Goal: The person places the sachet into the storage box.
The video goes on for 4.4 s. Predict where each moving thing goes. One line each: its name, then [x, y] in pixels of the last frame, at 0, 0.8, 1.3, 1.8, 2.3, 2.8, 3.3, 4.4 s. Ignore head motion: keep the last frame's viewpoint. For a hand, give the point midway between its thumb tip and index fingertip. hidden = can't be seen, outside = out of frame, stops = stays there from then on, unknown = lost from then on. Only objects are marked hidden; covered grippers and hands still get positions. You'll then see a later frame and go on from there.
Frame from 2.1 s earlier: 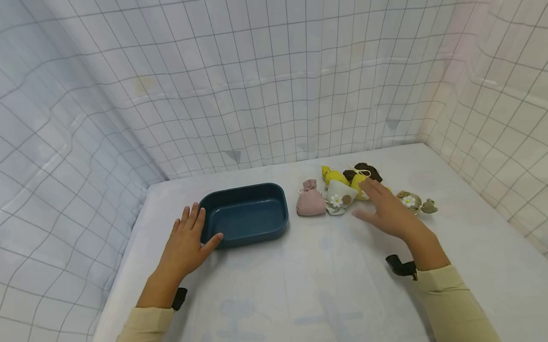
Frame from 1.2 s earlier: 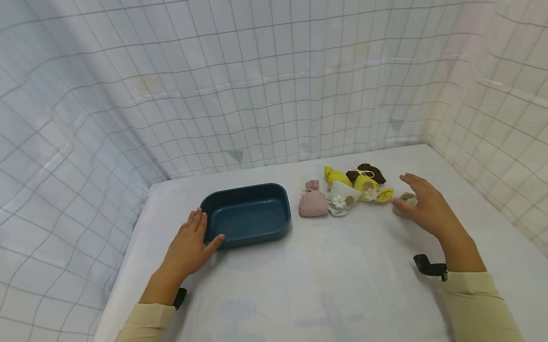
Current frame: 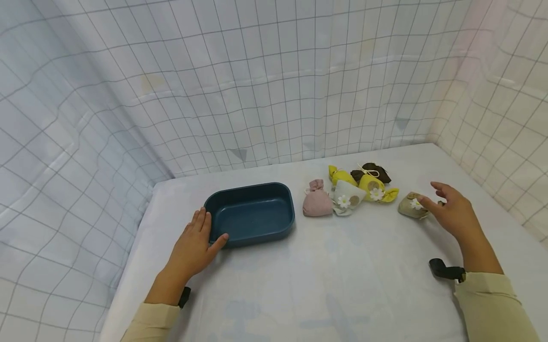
khaki sachet with white flower: [414, 206] [414, 206] [414, 205] [414, 205] [412, 205] [404, 202] [397, 197] [373, 190]
right hand: [416, 189] [409, 193] [406, 199] [406, 202] [404, 200] [395, 197] [387, 194] [363, 187]

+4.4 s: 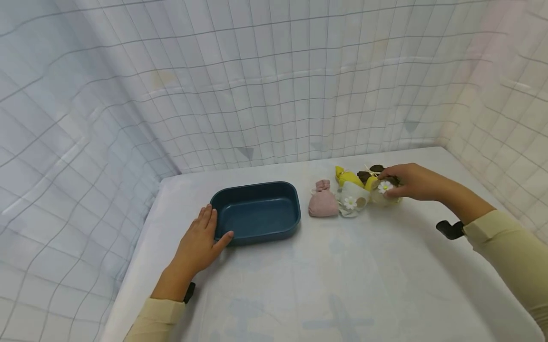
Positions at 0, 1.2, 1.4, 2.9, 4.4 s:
khaki sachet with white flower: [384, 193] [342, 190] [332, 189] [282, 199] [283, 202]
right hand: [371, 189] [327, 186] [320, 185] [269, 195] [291, 183]

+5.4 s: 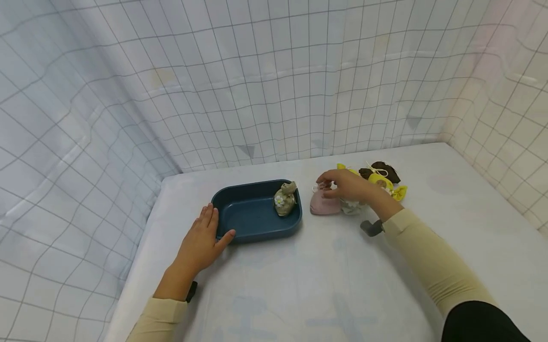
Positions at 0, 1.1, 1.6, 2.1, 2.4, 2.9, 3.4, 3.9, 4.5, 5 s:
right hand: [310, 189] [318, 194] [320, 195] [320, 197] [319, 196] [314, 195] [311, 195] [308, 197] stops

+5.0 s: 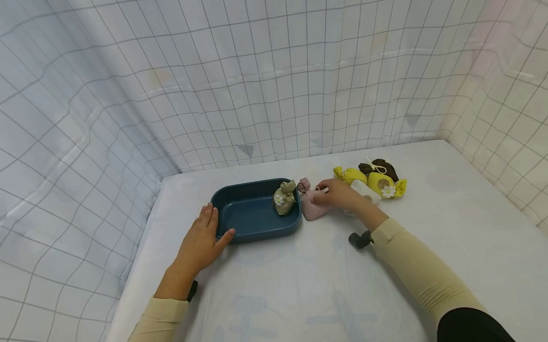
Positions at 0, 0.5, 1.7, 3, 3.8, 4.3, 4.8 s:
pink drawstring sachet: [313, 203] [313, 204] [310, 179] [240, 185] [233, 205] [240, 204] [240, 204]
right hand: [305, 194] [304, 197] [300, 173] [229, 180] [223, 200] [226, 189] [248, 167]

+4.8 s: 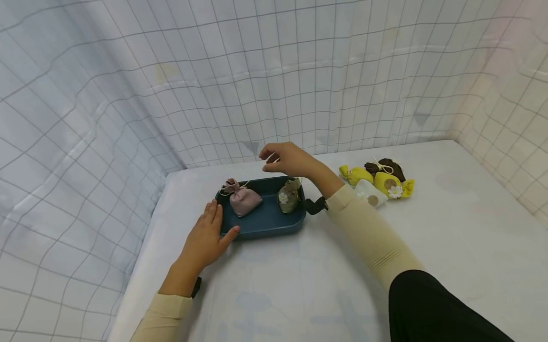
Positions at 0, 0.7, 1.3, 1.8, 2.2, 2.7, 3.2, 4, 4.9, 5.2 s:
right hand: [253, 164] [316, 167] [351, 173] [367, 182] [369, 190] [367, 192] [350, 190] [346, 198] [347, 200] [350, 198]

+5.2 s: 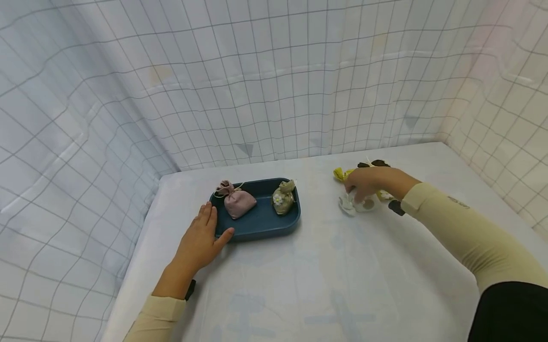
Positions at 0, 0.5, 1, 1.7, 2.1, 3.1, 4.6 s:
pale white sachet with flower: [359, 200] [360, 201] [358, 200] [324, 185] [298, 182] [258, 183] [259, 200]
right hand: [343, 199] [345, 199] [342, 197] [313, 183] [288, 179] [247, 176] [251, 187]

